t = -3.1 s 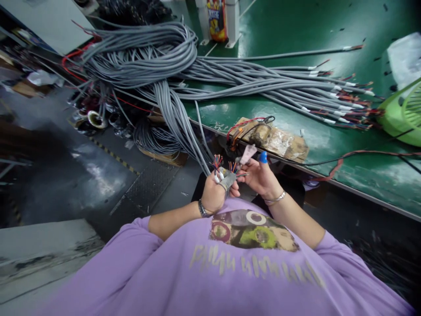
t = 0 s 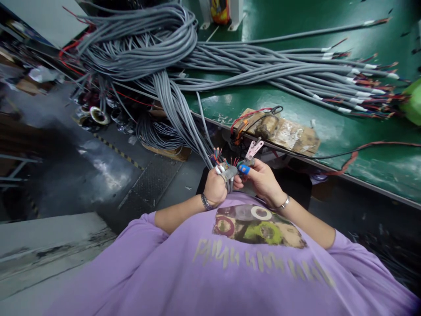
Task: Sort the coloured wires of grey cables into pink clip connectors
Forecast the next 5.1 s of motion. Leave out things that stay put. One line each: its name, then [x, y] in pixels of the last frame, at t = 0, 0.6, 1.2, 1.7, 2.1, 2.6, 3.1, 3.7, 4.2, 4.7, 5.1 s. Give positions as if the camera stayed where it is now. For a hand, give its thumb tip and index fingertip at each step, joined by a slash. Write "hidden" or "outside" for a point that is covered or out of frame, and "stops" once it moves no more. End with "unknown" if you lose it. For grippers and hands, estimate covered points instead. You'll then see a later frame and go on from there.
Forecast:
bunch of grey cables with coloured wire ends: [219, 169] [218, 168] [222, 169] [222, 164] [231, 161] [230, 162] [229, 164] [229, 165] [226, 166] [229, 165] [224, 168]
left hand: [239, 168]/[234, 172] [238, 166]/[233, 171] [240, 168]/[235, 173] [238, 166]/[235, 171] [248, 164]/[243, 170] [248, 165]/[243, 173] [249, 165]/[244, 170] [248, 165]/[243, 170] [246, 165]/[242, 170] [249, 165]/[243, 170] [244, 167]/[239, 172]
right hand: [240, 168]/[245, 170] [240, 169]/[245, 172] [241, 166]/[246, 169] [265, 149]/[258, 159] [263, 138]/[248, 149] [271, 136]/[251, 151] [266, 140]/[250, 148] [265, 135]/[247, 147] [266, 139]/[250, 147] [261, 139]/[246, 145] [271, 137]/[251, 151]

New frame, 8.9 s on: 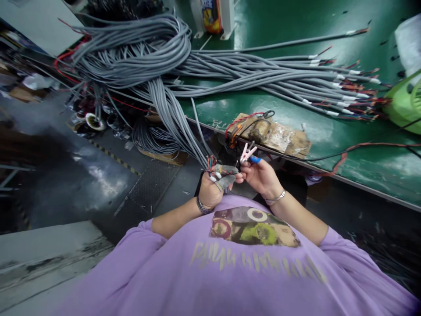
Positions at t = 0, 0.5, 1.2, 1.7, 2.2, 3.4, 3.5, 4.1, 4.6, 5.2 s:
bunch of grey cables with coloured wire ends: [214, 174] [220, 170] [219, 170] [210, 173] [217, 172] [221, 179] [222, 179] [216, 171] stops
left hand: [236, 176]/[235, 172] [241, 173]/[238, 167] [241, 173]/[237, 169] [228, 172]/[228, 166] [235, 171]/[235, 164] [242, 179]/[235, 180] [243, 181]/[234, 182] [235, 169]/[227, 174] stops
right hand: [252, 154]/[247, 162] [258, 139]/[245, 152] [260, 140]/[246, 153] [262, 151]/[256, 161] [270, 163]/[264, 166] [240, 171]/[246, 174] [237, 170]/[244, 173] [234, 174]/[237, 169] [233, 165]/[239, 169] [232, 169]/[236, 169]

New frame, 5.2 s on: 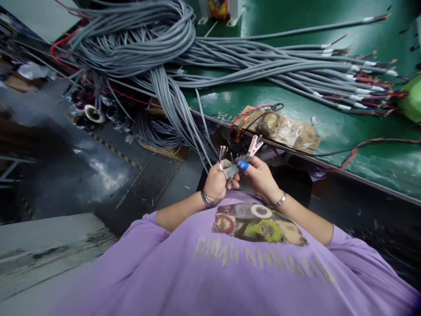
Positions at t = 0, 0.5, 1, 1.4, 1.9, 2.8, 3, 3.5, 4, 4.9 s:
bunch of grey cables with coloured wire ends: [222, 166] [222, 166] [220, 165] [223, 162] [229, 159] [228, 160] [233, 156] [233, 157] [228, 165] [230, 162]
left hand: [240, 166]/[232, 171] [241, 165]/[233, 170] [237, 163]/[232, 169] [242, 167]/[234, 172] [248, 165]/[241, 169] [241, 168]/[240, 170] [245, 163]/[244, 165] [244, 164]/[243, 166] [247, 173]/[240, 175] [250, 164]/[240, 167]
right hand: [238, 163]/[241, 163] [240, 163]/[244, 166] [240, 170]/[245, 171] [268, 144]/[254, 155] [268, 135]/[248, 148] [264, 135]/[251, 146] [265, 134]/[252, 148] [264, 131]/[252, 141] [273, 134]/[253, 148] [263, 131]/[250, 141]

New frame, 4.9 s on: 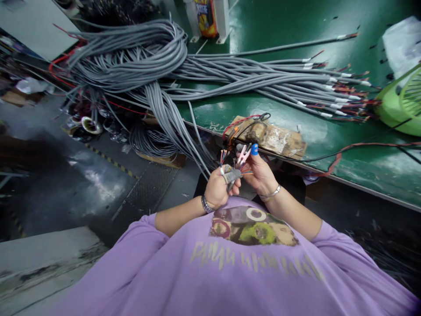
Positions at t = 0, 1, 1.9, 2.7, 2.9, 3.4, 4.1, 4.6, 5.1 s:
bunch of grey cables with coloured wire ends: [222, 170] [221, 171] [228, 180] [228, 182] [229, 184] [223, 181] [222, 177] [219, 176] [218, 176]
left hand: [241, 171]/[232, 174] [240, 172]/[232, 177] [244, 188]/[238, 191] [244, 191]/[237, 194] [244, 193]/[236, 195] [242, 184]/[235, 186] [240, 176]/[232, 182] [237, 175]/[232, 179] [236, 175]/[231, 183]
right hand: [252, 139]/[241, 149] [253, 142]/[244, 152] [243, 182]/[243, 177] [244, 182]/[246, 181] [246, 186]/[246, 184] [265, 173]/[247, 179] [244, 176]/[242, 175] [245, 164]/[249, 168] [253, 153]/[256, 164]

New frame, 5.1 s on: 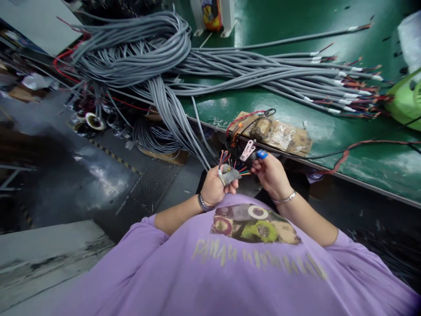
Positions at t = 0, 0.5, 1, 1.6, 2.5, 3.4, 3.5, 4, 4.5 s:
bunch of grey cables with coloured wire ends: [221, 172] [225, 166] [226, 167] [223, 167] [224, 173] [227, 174] [228, 178] [222, 173] [222, 173]
left hand: [239, 171]/[234, 179] [244, 166]/[237, 172] [244, 169]/[237, 175] [242, 164]/[236, 170] [242, 172]/[236, 178] [244, 175]/[243, 181] [246, 181]/[243, 186] [238, 174]/[235, 181] [240, 172]/[235, 181]
right hand: [257, 150]/[259, 161] [264, 139]/[245, 154] [268, 137]/[243, 150] [257, 139]/[246, 152] [260, 152]/[244, 165] [244, 172]/[247, 173] [241, 173]/[244, 175] [238, 171]/[240, 170] [236, 168]/[239, 168]

